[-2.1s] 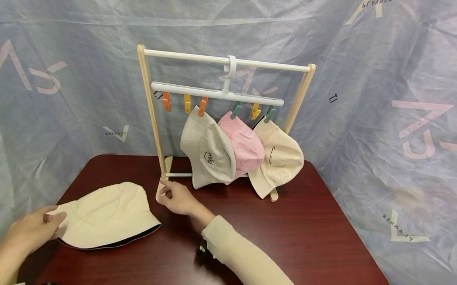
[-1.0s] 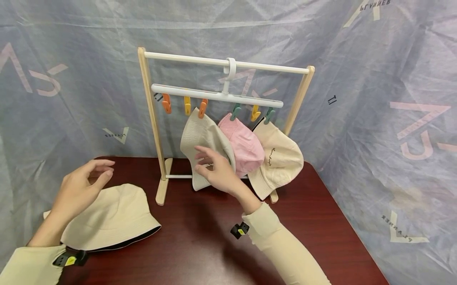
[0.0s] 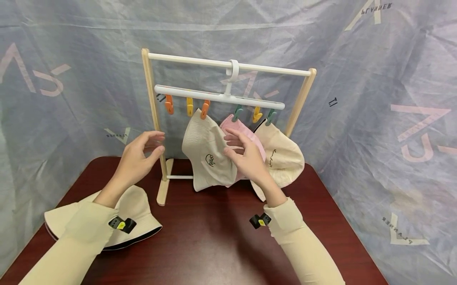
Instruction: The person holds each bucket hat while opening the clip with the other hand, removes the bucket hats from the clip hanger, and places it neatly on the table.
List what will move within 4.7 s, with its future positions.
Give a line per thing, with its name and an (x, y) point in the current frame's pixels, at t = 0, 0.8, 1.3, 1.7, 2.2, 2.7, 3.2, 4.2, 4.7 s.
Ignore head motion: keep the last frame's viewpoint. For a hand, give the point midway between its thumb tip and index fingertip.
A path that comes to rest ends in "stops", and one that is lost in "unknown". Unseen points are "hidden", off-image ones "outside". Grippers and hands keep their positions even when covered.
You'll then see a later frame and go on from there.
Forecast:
left hand: (164, 141) (181, 132) (189, 128) (189, 127) (189, 127) (190, 128) stops
right hand: (226, 139) (233, 135) (233, 136) (235, 137) (234, 138) (226, 131) (216, 117) (206, 104) (205, 104)

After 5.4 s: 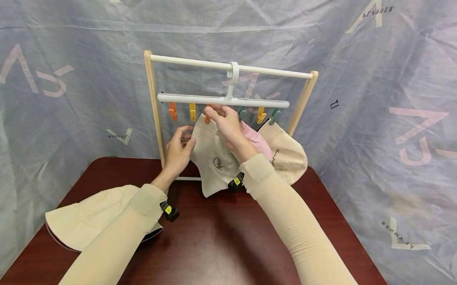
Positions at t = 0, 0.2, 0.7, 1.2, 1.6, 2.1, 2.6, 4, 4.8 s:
gray Smile bucket hat: (216, 157) (216, 157) (215, 160) (215, 160) (215, 161) (215, 161) (215, 163) (214, 168) (213, 170)
left hand: (195, 133) (195, 133) (195, 135) (195, 135) (195, 136) (196, 136) (196, 138) (194, 144) (192, 147)

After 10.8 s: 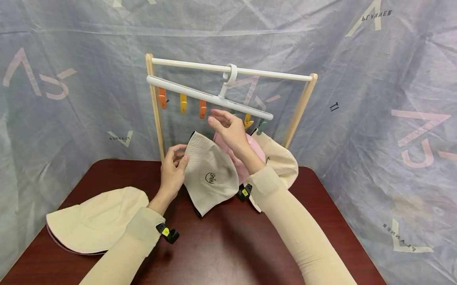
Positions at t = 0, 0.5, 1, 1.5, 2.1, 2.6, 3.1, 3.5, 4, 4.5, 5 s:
left hand: (188, 151) (185, 150) (183, 152) (181, 152) (179, 153) (176, 155) (173, 156) (173, 158) (171, 157) stops
right hand: (210, 115) (223, 124) (239, 137) (246, 152) (244, 165) (243, 173) (240, 177) (238, 179) (233, 183) stops

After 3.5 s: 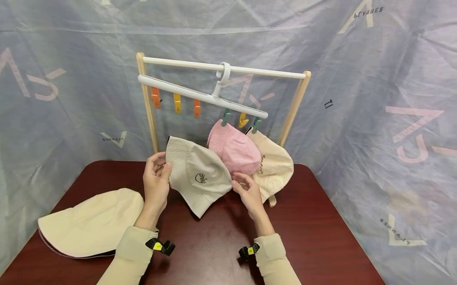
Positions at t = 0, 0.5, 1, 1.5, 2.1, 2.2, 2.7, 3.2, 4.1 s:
gray Smile bucket hat: (198, 174) (196, 174) (196, 174) (196, 174) (196, 174) (195, 174) (193, 176) (189, 183) (178, 194)
left hand: (167, 158) (166, 158) (165, 158) (163, 157) (160, 157) (159, 158) (154, 161) (150, 170) (136, 189)
right hand: (233, 178) (229, 183) (227, 186) (230, 184) (232, 180) (232, 180) (232, 179) (228, 180) (217, 182)

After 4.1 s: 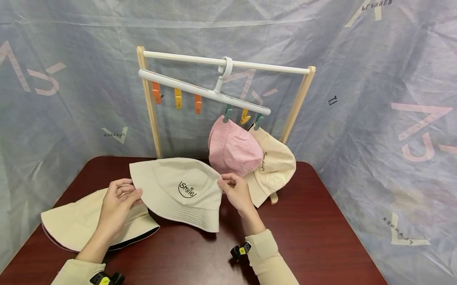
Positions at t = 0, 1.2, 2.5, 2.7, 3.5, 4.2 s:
gray Smile bucket hat: (179, 191) (170, 198) (171, 204) stops
left hand: (137, 185) (125, 205) (127, 213) (127, 213) (129, 215) (125, 205)
right hand: (218, 179) (200, 174) (197, 179) (197, 181) (197, 184) (201, 178)

